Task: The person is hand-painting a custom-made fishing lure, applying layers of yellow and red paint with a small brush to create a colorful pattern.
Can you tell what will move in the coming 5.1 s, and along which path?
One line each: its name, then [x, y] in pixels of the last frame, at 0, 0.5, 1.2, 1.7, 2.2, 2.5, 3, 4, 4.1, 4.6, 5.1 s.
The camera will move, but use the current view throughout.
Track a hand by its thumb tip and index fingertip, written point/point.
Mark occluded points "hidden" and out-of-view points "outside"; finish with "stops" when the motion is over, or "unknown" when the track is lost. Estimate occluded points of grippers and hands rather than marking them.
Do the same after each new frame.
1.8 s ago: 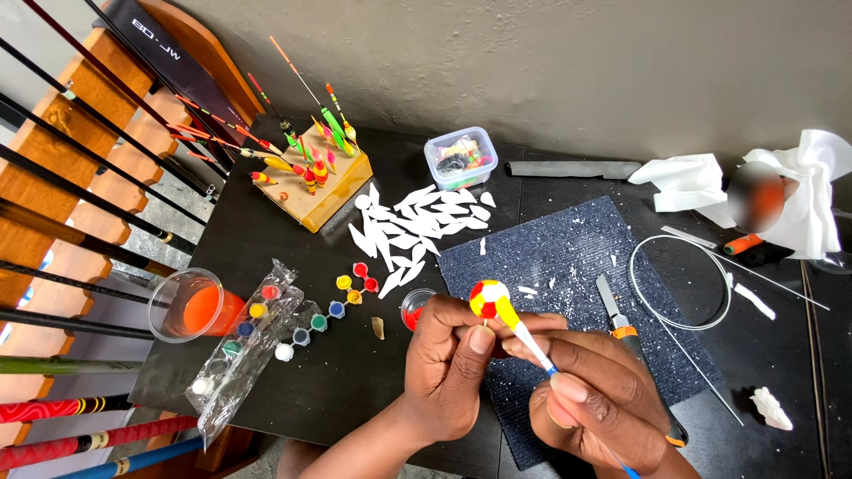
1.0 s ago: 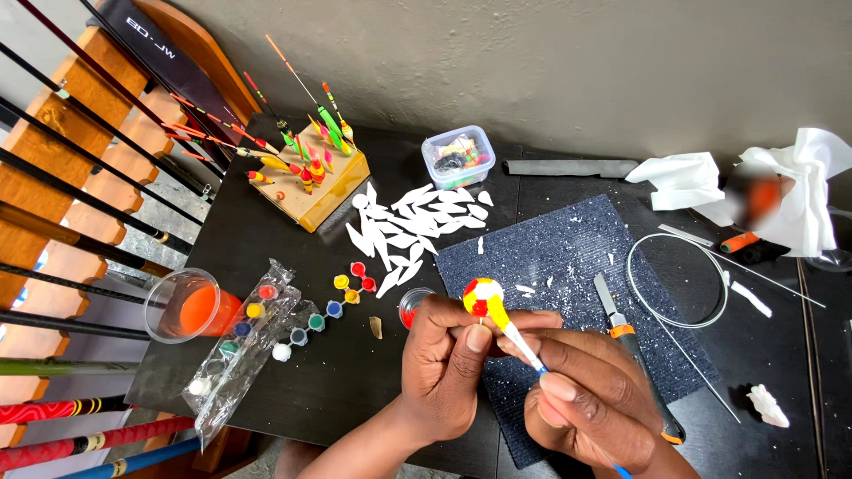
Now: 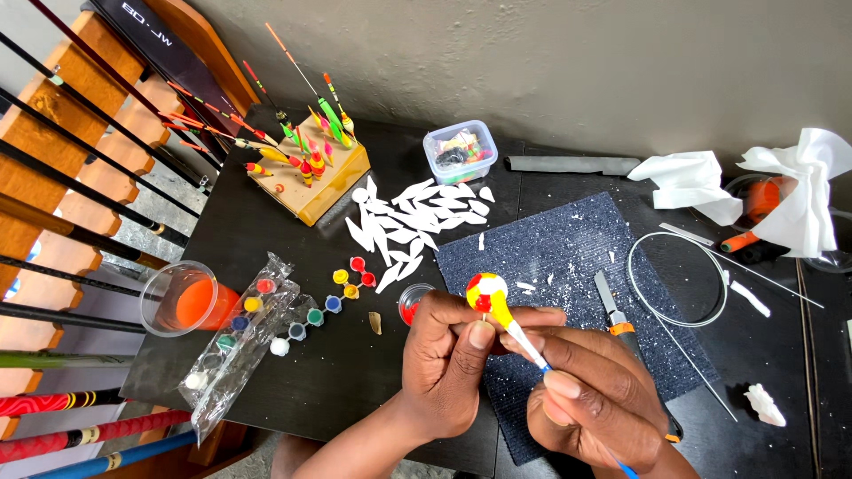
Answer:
red, yellow and white fishing float on a stick: [486, 295] [486, 294] [485, 293] [483, 281] [488, 275] [489, 276] [492, 277] [237, 221] [234, 227] [294, 237] [376, 239]
blue paintbrush with yellow paint: [560, 385] [562, 384] [563, 386] [569, 388] [593, 383] [594, 380] [593, 379] [525, 333] [528, 356] [532, 383] [525, 392]
left hand: [483, 333]/[484, 332] [481, 331]/[481, 331] [480, 328]/[497, 325] [476, 323]/[486, 318] [482, 315]/[489, 315] [484, 315]/[488, 315] [484, 315]/[484, 316] [279, 272]/[290, 261] [276, 278]/[288, 270] [320, 292]/[330, 286] [368, 297]/[393, 293]
right hand: [552, 395]/[563, 382] [557, 397]/[561, 380] [562, 402]/[563, 381] [573, 409]/[569, 380] [584, 395]/[593, 364] [582, 393]/[595, 355] [585, 383]/[600, 357] [503, 326]/[483, 328] [517, 349]/[512, 358] [539, 380]/[520, 366] [524, 383]/[521, 383]

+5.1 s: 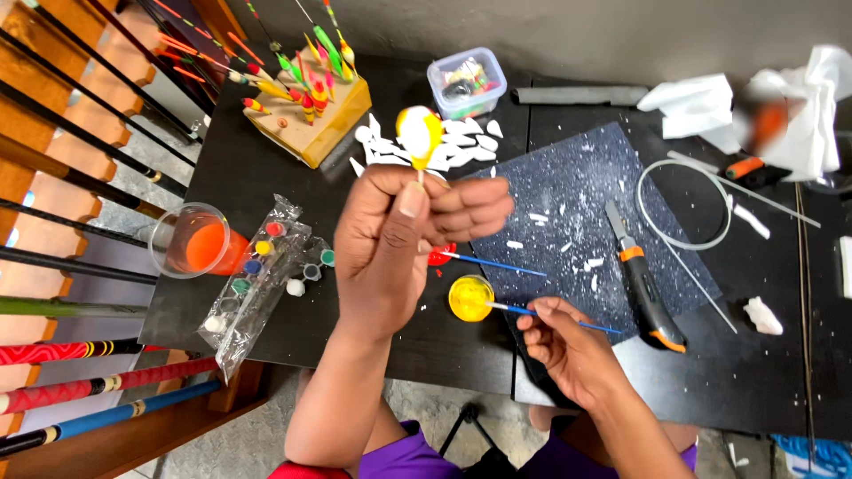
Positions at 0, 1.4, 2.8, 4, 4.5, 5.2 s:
red, yellow and white fishing float on a stick: [419, 136] [481, 167] [471, 149] [445, 136] stops
blue paintbrush with yellow paint: [541, 315] [533, 321] [522, 312] stops
blue paintbrush with red paint: [490, 263] [490, 263] [494, 262] [486, 248] [486, 247] [497, 239]
left hand: [414, 196]/[436, 194] [458, 206]/[471, 207] [453, 196]/[467, 192] [415, 192]/[441, 180] [417, 193]/[442, 181] [423, 188]/[443, 184]
right hand: [540, 308]/[536, 308] [540, 320]/[511, 318] [519, 271]/[518, 260] [520, 249]/[519, 254] [519, 247]/[517, 252] [540, 246]/[535, 246]

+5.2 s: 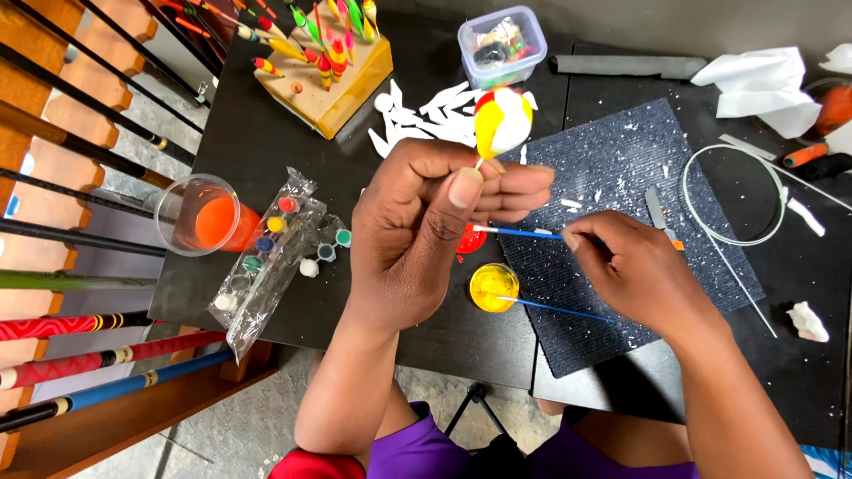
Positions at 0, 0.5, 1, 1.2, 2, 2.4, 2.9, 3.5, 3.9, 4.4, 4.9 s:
red, yellow and white fishing float on a stick: [502, 124] [509, 127] [504, 124] [506, 123] [536, 125] [640, 201] [650, 207] [630, 192] [628, 195] [563, 157] [579, 176]
blue paintbrush with red paint: [531, 233] [550, 245] [515, 239] [519, 242] [581, 229] hidden outside hidden hidden hidden hidden
left hand: [466, 186]/[488, 178] [472, 189]/[496, 179] [464, 185]/[486, 175] [465, 185]/[489, 176] [503, 182]/[516, 184] [614, 238]/[624, 242] [615, 237]/[626, 245] [601, 221]/[621, 224] [598, 234]/[612, 235] [542, 200]/[562, 212] [557, 217]/[574, 213]
right hand: [576, 240]/[569, 239] [589, 251]/[585, 248] [543, 241]/[549, 243] [544, 242]/[548, 244] [597, 247]/[582, 256] [642, 262]/[627, 265] [632, 266]/[615, 272] [586, 296]/[622, 275] [646, 255]/[651, 232] [755, 312]/[767, 272] [697, 282]/[711, 261]

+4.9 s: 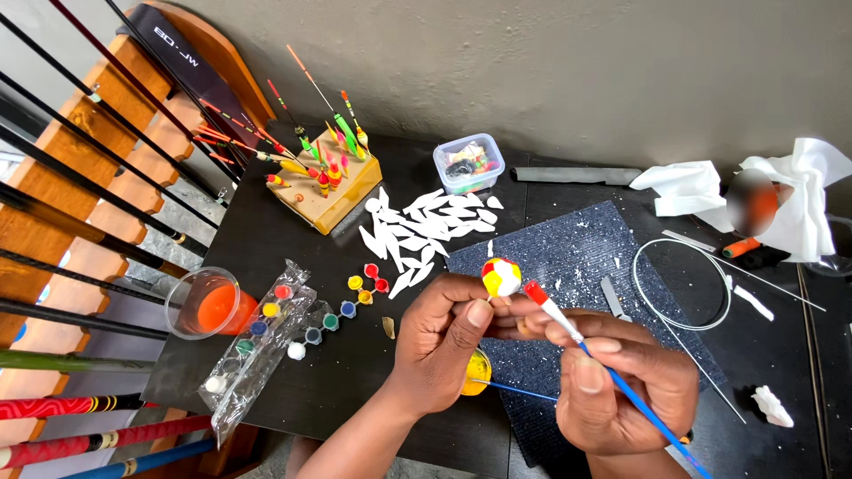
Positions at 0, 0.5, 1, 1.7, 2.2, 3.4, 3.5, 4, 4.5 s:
red, yellow and white fishing float on a stick: [501, 278] [494, 278] [493, 282] [490, 277] [493, 274] [490, 271] [488, 270] stops
blue paintbrush with red paint: [610, 374] [587, 375] [583, 377] [579, 379] [586, 371] [579, 373] [575, 372] stops
left hand: [483, 311]/[501, 307] [479, 308]/[492, 300] [480, 307]/[488, 301] [478, 305]/[492, 296] stops
right hand: [588, 365]/[602, 347] [573, 372]/[572, 345] [572, 376]/[572, 351] [562, 373]/[556, 345] [570, 368]/[569, 334] [557, 359]/[552, 335] [555, 357]/[552, 335] [555, 362]/[549, 339] [555, 359]/[551, 331]

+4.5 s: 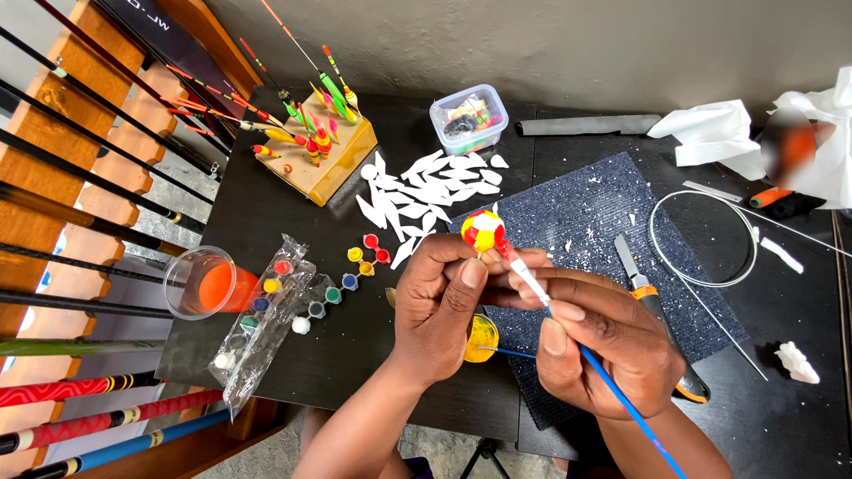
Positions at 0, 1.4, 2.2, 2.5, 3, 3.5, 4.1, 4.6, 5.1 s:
right hand: [561, 333]/[555, 303] [549, 326]/[550, 303] [566, 331]/[559, 303] [564, 327]/[558, 300] [558, 334]/[558, 308] [554, 337]/[552, 311] [557, 336]/[553, 310] [548, 331]/[546, 308] [544, 328]/[544, 307]

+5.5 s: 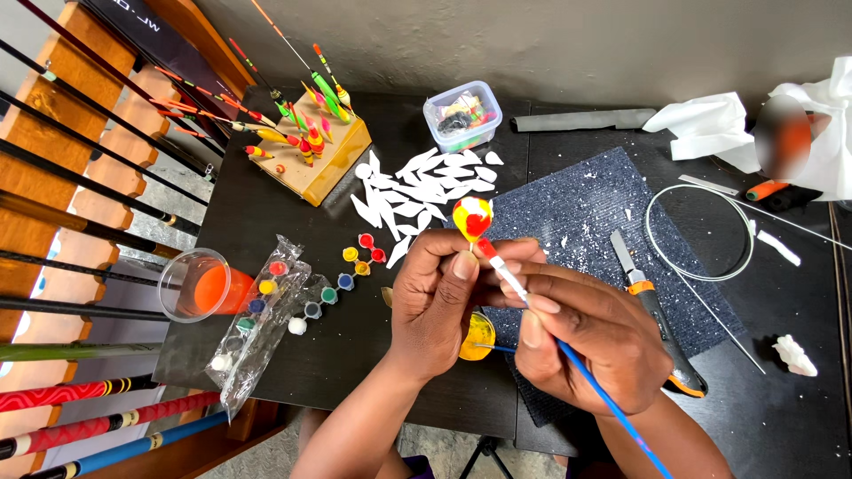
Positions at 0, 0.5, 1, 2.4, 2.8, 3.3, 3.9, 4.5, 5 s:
blue paintbrush with red paint: [558, 341] [572, 336] [571, 339] [584, 330] [573, 332] [577, 337] [582, 327] stops
right hand: [537, 320]/[531, 298] [549, 318]/[546, 297] [539, 320]/[533, 297] [554, 308]/[538, 301] [551, 314]/[542, 293] [554, 325]/[549, 294] [565, 320]/[557, 287] [567, 319]/[556, 287] [563, 321]/[550, 282]

